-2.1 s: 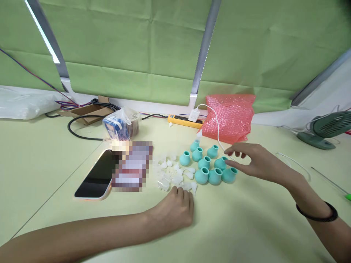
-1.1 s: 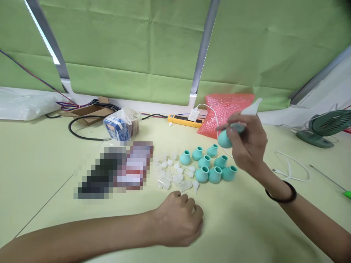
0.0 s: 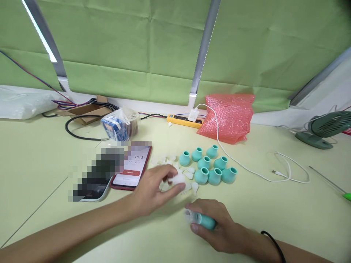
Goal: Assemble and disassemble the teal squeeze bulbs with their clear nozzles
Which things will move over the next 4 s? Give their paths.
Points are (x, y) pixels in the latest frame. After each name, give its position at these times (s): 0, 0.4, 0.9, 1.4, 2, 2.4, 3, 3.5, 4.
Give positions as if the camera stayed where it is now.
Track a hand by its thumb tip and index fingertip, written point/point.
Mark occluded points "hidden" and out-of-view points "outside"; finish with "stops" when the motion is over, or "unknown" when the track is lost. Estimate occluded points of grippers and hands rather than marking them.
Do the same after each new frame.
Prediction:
teal squeeze bulb: (207, 221) (207, 212) (200, 224) (198, 224) (201, 224) (201, 230) (204, 243) (208, 259) (255, 156)
clear plastic nozzle tube: (191, 216) (194, 207) (188, 199) (190, 199) (191, 198) (188, 205) (185, 240) (171, 210) (161, 188)
left hand: (181, 183)/(176, 183) (174, 175)/(178, 167) (185, 202)/(191, 196) (182, 202)/(187, 201) (183, 195)/(183, 203) (173, 170)/(175, 173) (198, 243)/(181, 252) (202, 248)/outside (156, 211)/(151, 219)
right hand: (195, 228)/(187, 210) (195, 214)/(191, 202) (193, 199)/(188, 203) (192, 202)/(194, 204) (193, 202)/(195, 203) (191, 212)/(193, 213) outside/(202, 259) outside (249, 155)/(243, 149)

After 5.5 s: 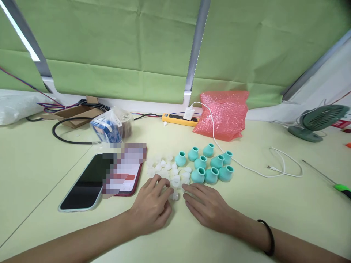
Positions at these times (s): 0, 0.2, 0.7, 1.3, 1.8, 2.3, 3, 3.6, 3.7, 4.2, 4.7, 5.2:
clear plastic nozzle tube: (174, 195) (174, 194) (174, 190) (184, 203) stops
left hand: (167, 200)/(174, 195) (172, 202)/(184, 189) (168, 197)/(180, 195) (178, 217)/(182, 217) (177, 212)/(180, 214) (179, 209)/(185, 205) (178, 213)/(183, 212) (177, 215)/(182, 216) (177, 214)/(182, 215) (179, 213)/(184, 213) stops
right hand: (190, 201)/(185, 199) (191, 199)/(186, 197) (190, 199)/(184, 194) (193, 199)/(191, 202) (192, 208)/(191, 210) (192, 205)/(190, 206) (192, 210)/(190, 212) (192, 209)/(189, 210) (191, 210)/(188, 211) (191, 211)/(186, 211) (192, 212)/(185, 210) (192, 214)/(184, 210)

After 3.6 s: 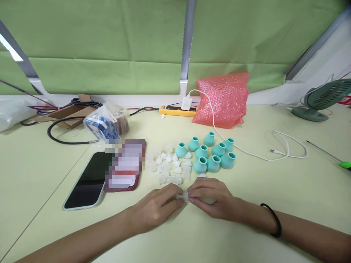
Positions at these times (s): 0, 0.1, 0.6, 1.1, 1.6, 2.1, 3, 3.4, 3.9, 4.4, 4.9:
left hand: (178, 206)/(183, 206) (179, 205)/(184, 206) (180, 204)/(185, 204) (181, 204)/(185, 204) (180, 204)/(185, 204) (180, 204)/(185, 204) (181, 203)/(187, 199) stops

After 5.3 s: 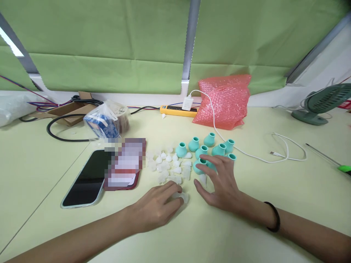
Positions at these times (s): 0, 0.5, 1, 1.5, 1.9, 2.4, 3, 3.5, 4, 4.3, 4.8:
teal squeeze bulb: (199, 167) (197, 168) (198, 178) (192, 200) (185, 206) (172, 200) (170, 202) (170, 203) (172, 207) stops
clear plastic nozzle tube: (182, 197) (174, 196) (176, 192) (181, 199) (186, 197) (196, 194) (189, 198) (188, 199) stops
left hand: (177, 203)/(180, 203) (176, 201)/(185, 197) (174, 199)/(183, 198) (177, 210)/(186, 212) (191, 212)/(192, 185) (176, 203)/(184, 193) (186, 205)/(184, 198) (185, 205)/(183, 200) (187, 208)/(183, 203) (186, 210)/(184, 204) (186, 207)/(184, 202)
right hand: (198, 179)/(197, 170) (200, 174)/(196, 168) (204, 188)/(206, 189) (193, 212)/(186, 195) (194, 206)/(188, 195) (206, 203)/(198, 192) (198, 206)/(192, 197) (197, 208)/(192, 201) (195, 208)/(196, 212) (191, 207)/(194, 214) (189, 205)/(194, 218)

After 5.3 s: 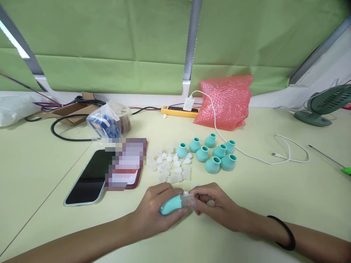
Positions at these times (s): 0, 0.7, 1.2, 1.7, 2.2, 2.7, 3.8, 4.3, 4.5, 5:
teal squeeze bulb: (171, 205) (174, 214) (175, 213) (173, 205) (171, 205) (168, 203) stops
clear plastic nozzle tube: (188, 200) (191, 211) (192, 210) (188, 200) (186, 199) (182, 197) (182, 200) stops
white cone nozzle tip: hidden hidden hidden hidden (185, 178) (192, 192) (195, 198) (190, 199) stops
left hand: (186, 207)/(187, 196) (187, 217)/(189, 205) (187, 215)/(187, 204) (184, 207)/(185, 197) (182, 205)/(182, 193) (182, 204)/(181, 190) (184, 206)/(183, 192) stops
right hand: (189, 203)/(193, 212) (188, 196)/(177, 180) (188, 190)/(179, 175) (192, 181)/(186, 180) (194, 182)/(189, 184) (204, 194)/(199, 194) (199, 205)/(195, 199) (196, 205)/(194, 202) (195, 203)/(195, 200) (194, 203)/(196, 199)

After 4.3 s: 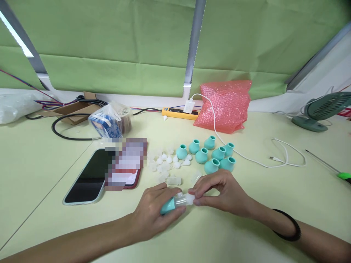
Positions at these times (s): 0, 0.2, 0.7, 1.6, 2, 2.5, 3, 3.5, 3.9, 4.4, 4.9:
teal squeeze bulb: (168, 206) (167, 205) (167, 204) (168, 206) (168, 210) (167, 220) (166, 216) (167, 216) (166, 216) stops
clear plastic nozzle tube: (181, 200) (180, 199) (180, 198) (180, 200) (181, 202) (181, 210) (180, 206) (180, 207) (179, 206) (180, 200) (179, 197)
white cone nozzle tip: (190, 199) (190, 197) (190, 197) (191, 196) (192, 200) (191, 204) (191, 201) (190, 203) (190, 202) (188, 193) (185, 189)
left hand: (183, 206)/(184, 195) (183, 206)/(184, 194) (183, 205)/(184, 193) (181, 208)/(187, 200) (181, 210)/(184, 195) (184, 208)/(185, 224) (186, 206)/(181, 227) (186, 209)/(184, 226) (184, 207)/(188, 219) (182, 194)/(186, 212) (178, 188)/(185, 208)
right hand: (195, 205)/(194, 201) (195, 203)/(195, 199) (194, 202)/(196, 199) (197, 203)/(187, 194) (196, 209)/(187, 167) (194, 205)/(183, 193) (188, 205)/(171, 192) (189, 206)/(171, 190) (189, 204)/(169, 189) (189, 189)/(172, 182) (188, 183)/(169, 184)

